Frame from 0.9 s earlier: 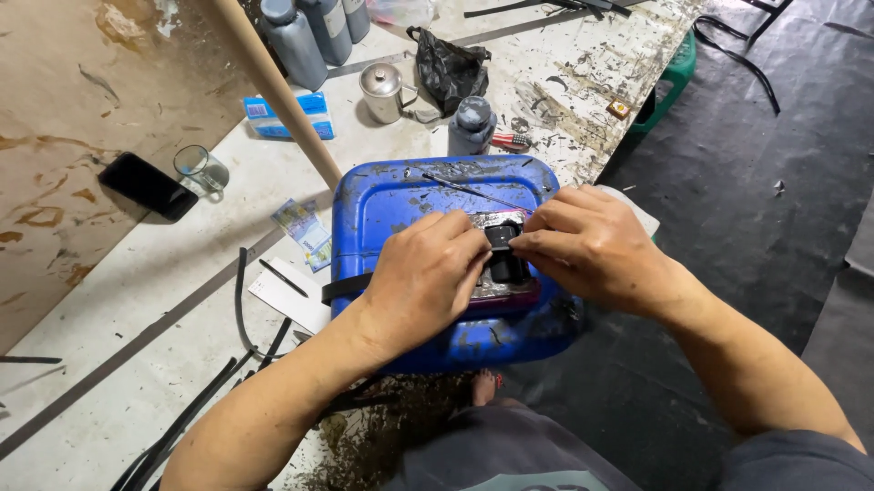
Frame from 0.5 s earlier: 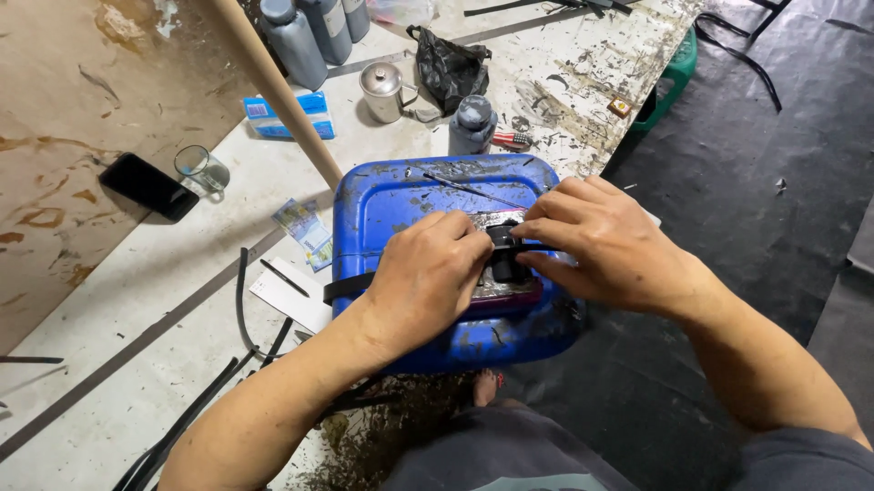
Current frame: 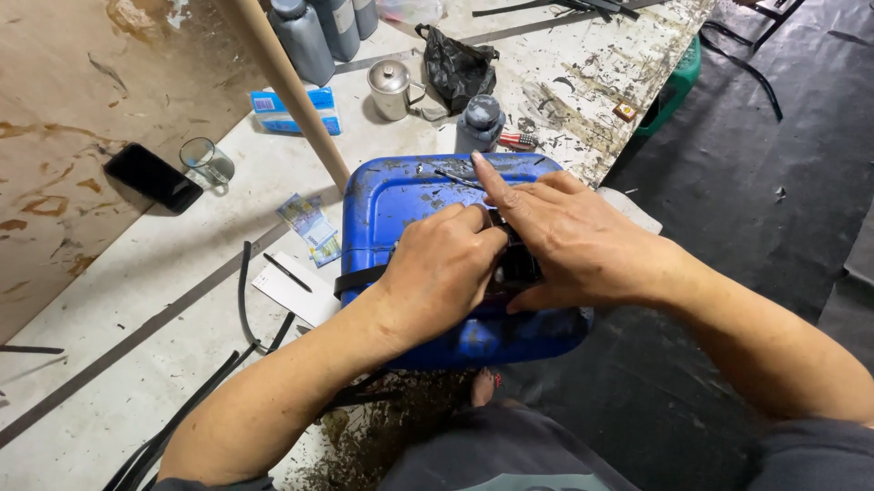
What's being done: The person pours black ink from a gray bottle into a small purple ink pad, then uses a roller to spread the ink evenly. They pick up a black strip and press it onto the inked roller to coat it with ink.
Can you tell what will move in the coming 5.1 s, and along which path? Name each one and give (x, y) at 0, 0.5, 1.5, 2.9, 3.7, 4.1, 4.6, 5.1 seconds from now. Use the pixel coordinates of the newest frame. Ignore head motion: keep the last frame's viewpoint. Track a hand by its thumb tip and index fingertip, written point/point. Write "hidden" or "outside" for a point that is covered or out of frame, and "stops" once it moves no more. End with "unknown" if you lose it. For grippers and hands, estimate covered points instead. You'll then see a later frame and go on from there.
long black strip: (358, 280) (357, 274) (326, 266) hidden hidden (502, 249) (500, 239) (485, 242)
left hand: (493, 256)/(485, 254) (478, 265)/(485, 249) (452, 267)/(450, 247) (433, 279)/(440, 263) (468, 262)/(462, 268) (474, 253)/(462, 253) (468, 246)/(469, 236) (454, 251)/(453, 241)
right hand: (517, 311)/(477, 162) (505, 307)/(461, 161) (467, 305)/(421, 154) (464, 308)/(434, 253) (501, 307)/(477, 258) (515, 273)/(481, 218) (539, 239)/(542, 233) (519, 241)/(525, 239)

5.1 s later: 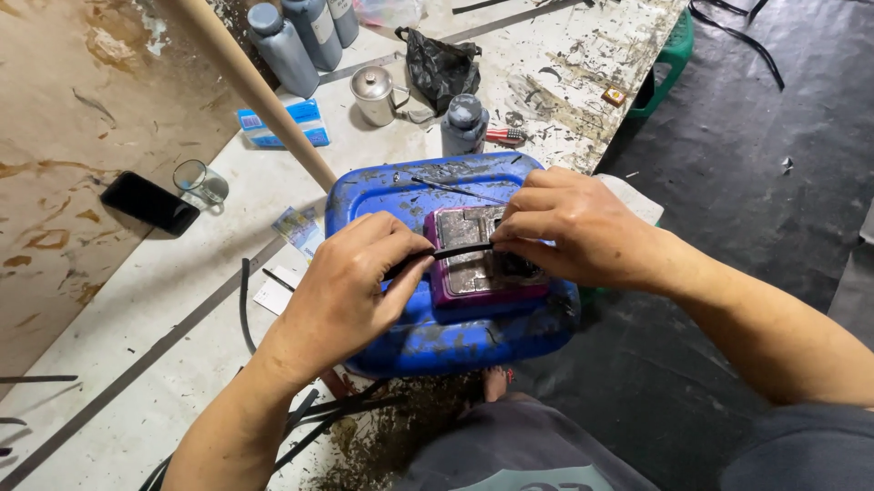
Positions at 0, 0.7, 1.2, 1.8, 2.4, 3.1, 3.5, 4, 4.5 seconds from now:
long black strip: (462, 250) (483, 249) (510, 244) stops
left hand: (430, 261)/(429, 251) (456, 258)/(453, 250) (496, 248)/(485, 246) (494, 253)/(493, 253) (496, 250)/(495, 251) (494, 248)/(493, 254) (492, 248)/(494, 255) (488, 248)/(492, 254) (498, 251)/(493, 253)
right hand: (496, 245)/(504, 242) (522, 248)/(528, 242) (556, 246)/(563, 241) (549, 239)/(568, 241) (548, 242)/(553, 237) (539, 240)/(553, 243) (535, 238)/(545, 246) (548, 238)/(555, 243) (558, 241)/(565, 242)

